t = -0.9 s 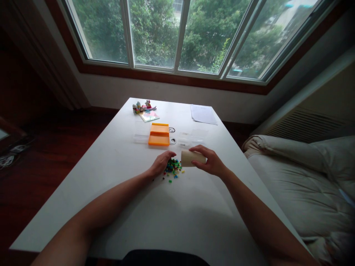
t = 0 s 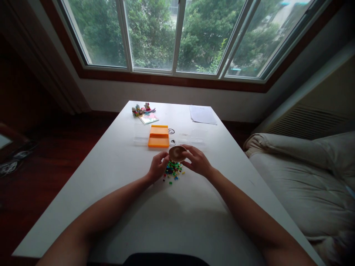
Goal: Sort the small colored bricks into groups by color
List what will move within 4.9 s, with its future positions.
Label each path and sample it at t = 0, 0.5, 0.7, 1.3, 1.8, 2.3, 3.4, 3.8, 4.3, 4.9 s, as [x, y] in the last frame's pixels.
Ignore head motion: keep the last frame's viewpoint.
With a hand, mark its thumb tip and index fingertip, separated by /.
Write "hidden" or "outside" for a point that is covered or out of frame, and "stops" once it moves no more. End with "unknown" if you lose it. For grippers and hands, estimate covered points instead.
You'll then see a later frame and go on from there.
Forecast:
brown paper cup: [178, 154] [177, 135] stops
pile of small colored bricks: [174, 170] [175, 170] [176, 170] [177, 170] [179, 170] [180, 170] [178, 160] [178, 158] [174, 157] [174, 158]
left hand: [170, 156]/[171, 160] [173, 170]/[177, 163] [174, 175]/[179, 163] [176, 178]/[182, 166] [171, 192]/[183, 175] [182, 184]/[190, 170] [180, 162]/[183, 160] [174, 165]/[178, 155] [171, 163]/[173, 150] [171, 164]/[174, 154]
right hand: [182, 161]/[180, 155] [179, 140]/[180, 139] [178, 140]/[179, 139] [184, 140]/[182, 132] [187, 146]/[185, 144] [191, 145]/[189, 145] [192, 145]/[189, 144] [181, 153]/[182, 155] [179, 156]/[177, 153] [176, 155]/[175, 153]

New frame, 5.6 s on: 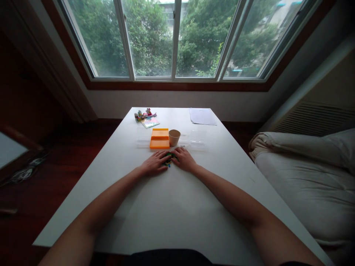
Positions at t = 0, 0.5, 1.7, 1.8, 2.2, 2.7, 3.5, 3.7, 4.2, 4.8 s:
left hand: [167, 168]/[173, 156] [167, 161]/[172, 156] [161, 157]/[166, 157] [162, 157]/[166, 156] [159, 157]/[166, 159] [158, 154]/[163, 154] [158, 156]/[160, 155] [158, 156]/[159, 156] [158, 158]/[160, 158] [160, 158]/[161, 158]
right hand: [172, 160]/[170, 155] [176, 158]/[174, 155] [179, 156]/[177, 156] [179, 156]/[177, 156] [179, 159]/[174, 157] [178, 159]/[174, 158] [182, 154]/[181, 155] [181, 156]/[179, 157] [180, 156]/[177, 155] [174, 162]/[171, 159]

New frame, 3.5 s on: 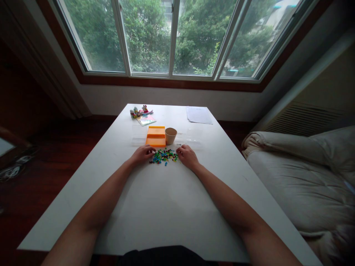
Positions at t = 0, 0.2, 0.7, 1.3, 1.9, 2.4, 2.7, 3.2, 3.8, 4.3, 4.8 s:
left hand: [154, 154]/[156, 152] [153, 154]/[155, 154] [153, 156]/[156, 155] [156, 156]/[157, 156] [155, 153]/[159, 153] [162, 161]/[164, 151] [161, 157]/[163, 152] [163, 158]/[166, 153] [162, 158]/[166, 152] [156, 149]/[157, 150] [158, 150]/[160, 150]
right hand: [179, 152]/[177, 153] [177, 154]/[175, 155] [176, 154]/[173, 153] [170, 160]/[167, 157] [173, 156]/[171, 151] [174, 154]/[173, 151] [181, 151]/[180, 151] [180, 153]/[179, 152] [171, 155]/[166, 150] [168, 158]/[163, 151] [167, 159]/[162, 153]

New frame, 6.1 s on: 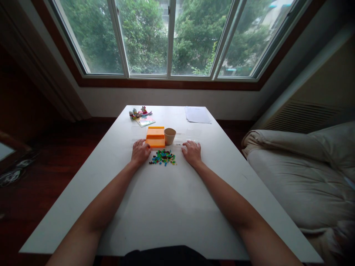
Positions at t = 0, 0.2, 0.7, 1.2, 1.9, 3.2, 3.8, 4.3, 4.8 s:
left hand: [150, 149]/[150, 148] [150, 149]/[150, 148] [153, 152]/[154, 148] [152, 151]/[155, 147] [148, 147]/[149, 142] [151, 148]/[152, 145] [151, 148]/[152, 145] [149, 148]/[150, 144] [145, 146]/[144, 140]

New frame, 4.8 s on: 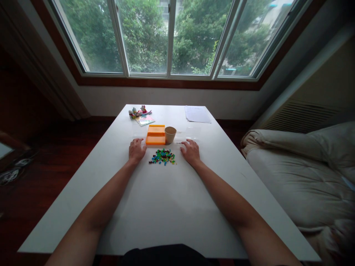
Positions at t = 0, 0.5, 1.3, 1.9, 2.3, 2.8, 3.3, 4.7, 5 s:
left hand: [145, 145]/[144, 139] [146, 147]/[145, 138] [146, 146]/[146, 139] [149, 148]/[150, 142] [150, 148]/[151, 144] [150, 149]/[151, 144] [146, 146]/[146, 141] [153, 152]/[154, 151] [152, 153]/[155, 149]

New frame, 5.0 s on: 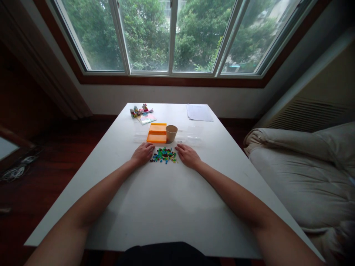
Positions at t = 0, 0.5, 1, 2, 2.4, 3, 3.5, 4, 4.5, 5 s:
left hand: [153, 152]/[156, 148] [153, 154]/[156, 147] [155, 165]/[157, 150] unknown
right hand: [179, 153]/[175, 148] [178, 160]/[176, 149] [177, 166]/[176, 150] unknown

